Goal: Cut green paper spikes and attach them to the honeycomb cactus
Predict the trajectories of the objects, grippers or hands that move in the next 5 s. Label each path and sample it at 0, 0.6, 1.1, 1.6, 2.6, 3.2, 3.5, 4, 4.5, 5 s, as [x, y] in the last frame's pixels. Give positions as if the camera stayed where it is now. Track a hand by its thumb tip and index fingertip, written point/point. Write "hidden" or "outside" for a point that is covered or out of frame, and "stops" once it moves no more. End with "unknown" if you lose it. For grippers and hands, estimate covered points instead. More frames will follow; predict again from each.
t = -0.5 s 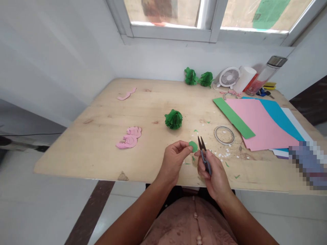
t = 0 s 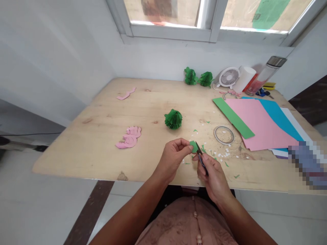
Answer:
blue thread snips: [201, 158] [201, 158] [200, 157] [201, 155] [204, 142] [202, 150] [198, 155] stops
left hand: [196, 148]/[192, 150] [196, 147]/[192, 150] [197, 148]/[193, 151] [197, 149]/[193, 152] [196, 151]/[195, 151] [190, 144]/[187, 145] [192, 144]/[189, 145] stops
right hand: [203, 155]/[195, 161] [202, 155]/[195, 161] [202, 156]/[196, 163] [204, 155]/[197, 163] [198, 149]/[200, 152] [204, 148]/[196, 155] [201, 153]/[194, 160] stops

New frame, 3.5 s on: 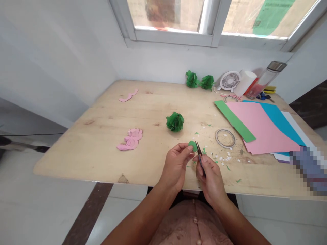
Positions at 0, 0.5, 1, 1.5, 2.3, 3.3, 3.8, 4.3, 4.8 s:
small green paper spike: [193, 146] [194, 147] [194, 147] [195, 147] [194, 147] [194, 148] [196, 152] [197, 146] [198, 147]
blue thread snips: [200, 158] [200, 159] [200, 157] [200, 156] [206, 151] [210, 143] [205, 146] [205, 157] [203, 158]
left hand: [194, 147]/[191, 148] [195, 148]/[191, 149] [195, 149]/[192, 149] [196, 148]/[193, 149] [195, 148]/[192, 148] [196, 152]/[192, 153] [200, 154]/[197, 156] [198, 150]/[196, 150] [200, 150]/[197, 152]
right hand: [203, 156]/[196, 164] [203, 157]/[196, 163] [203, 157]/[196, 163] [203, 158]/[196, 163] [199, 156]/[198, 156] [201, 149]/[202, 150] [199, 153]/[202, 155] [209, 155]/[200, 161] [207, 157]/[204, 169]

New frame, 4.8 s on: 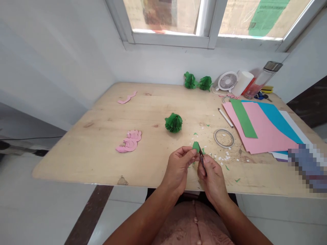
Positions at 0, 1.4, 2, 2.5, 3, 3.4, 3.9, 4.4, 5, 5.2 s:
small green paper spike: [196, 147] [193, 149] [191, 150] [191, 151] [189, 150] [167, 137] [160, 125] stops
left hand: [198, 150]/[195, 152] [196, 153]/[191, 153] [193, 153]/[189, 151] [195, 154]/[192, 151] [191, 153]/[191, 150] [168, 139]/[167, 138] [157, 128]/[162, 126] [159, 126]/[163, 125] stops
right hand: [205, 157]/[202, 169] [208, 156]/[199, 161] [204, 156]/[196, 163] [202, 156]/[195, 164] [202, 155]/[195, 165] [201, 159]/[199, 160] [198, 161]/[198, 159] [196, 162]/[198, 158] stops

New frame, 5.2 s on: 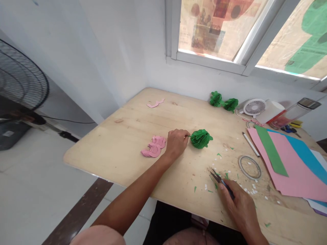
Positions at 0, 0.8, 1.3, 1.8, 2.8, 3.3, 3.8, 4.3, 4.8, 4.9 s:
small green paper spike: [189, 136] [191, 136] [189, 138] [190, 142] [192, 144] [192, 145] [189, 141] stops
blue thread snips: [222, 182] [221, 181] [221, 181] [218, 175] [212, 169] [225, 176] stops
left hand: [186, 137]/[190, 138] [187, 138]/[191, 138] [186, 138]/[190, 138] [188, 144]/[192, 144] [189, 146]/[192, 146] [189, 146]/[192, 146] [187, 143]/[189, 143] [188, 144]/[191, 144] stops
right hand: [221, 187]/[221, 182] [221, 186]/[221, 183] [221, 186]/[220, 183] [217, 179]/[219, 174] [211, 164]/[211, 155] [197, 156]/[194, 147] stops

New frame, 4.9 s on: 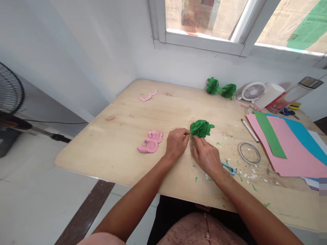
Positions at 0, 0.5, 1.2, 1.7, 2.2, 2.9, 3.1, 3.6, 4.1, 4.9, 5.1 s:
left hand: [187, 136]/[191, 136] [188, 135]/[192, 135] [191, 134]/[195, 133] [191, 134]/[194, 133] [190, 134]/[194, 133] [190, 133]/[194, 133] [191, 133]/[194, 133] [191, 136]/[194, 132] [185, 136]/[186, 134] [212, 174]/[210, 178] [214, 177]/[212, 181]
right hand: [195, 146]/[193, 138] [195, 146]/[193, 138] [199, 145]/[197, 139] [218, 139]/[215, 134] [207, 128]/[205, 114] [202, 130]/[198, 114] [202, 130]/[198, 114] [202, 130]/[198, 114] [229, 137]/[227, 123] [273, 167]/[268, 162] [294, 180]/[288, 173]

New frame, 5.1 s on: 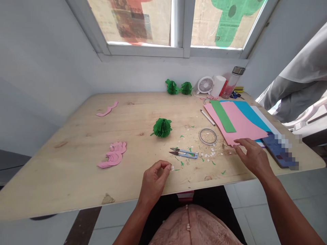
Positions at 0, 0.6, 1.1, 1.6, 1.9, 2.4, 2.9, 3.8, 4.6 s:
blue thread snips: [184, 153] [184, 153] [184, 153] [184, 153] [184, 153] [184, 154] [186, 152] [199, 152] [188, 165]
green paper strip: [223, 116] [223, 116] [222, 114] [236, 123] [207, 179] [158, 170] [161, 166] [160, 154] [161, 147]
left hand: [170, 166]/[171, 170] [175, 167]/[175, 172] [175, 168]/[175, 173] [196, 168]/[199, 162] [186, 169]/[197, 162] [153, 173]/[149, 172] [153, 168]/[150, 168] [152, 159]/[149, 158] [154, 152]/[154, 149]
right hand: [236, 146]/[233, 142] [234, 137]/[233, 134] [231, 131]/[229, 130] [245, 146]/[245, 140] [227, 198]/[222, 200] [193, 159]/[189, 156] [192, 156]/[192, 155] [197, 160]/[196, 155] [189, 163]/[184, 168]

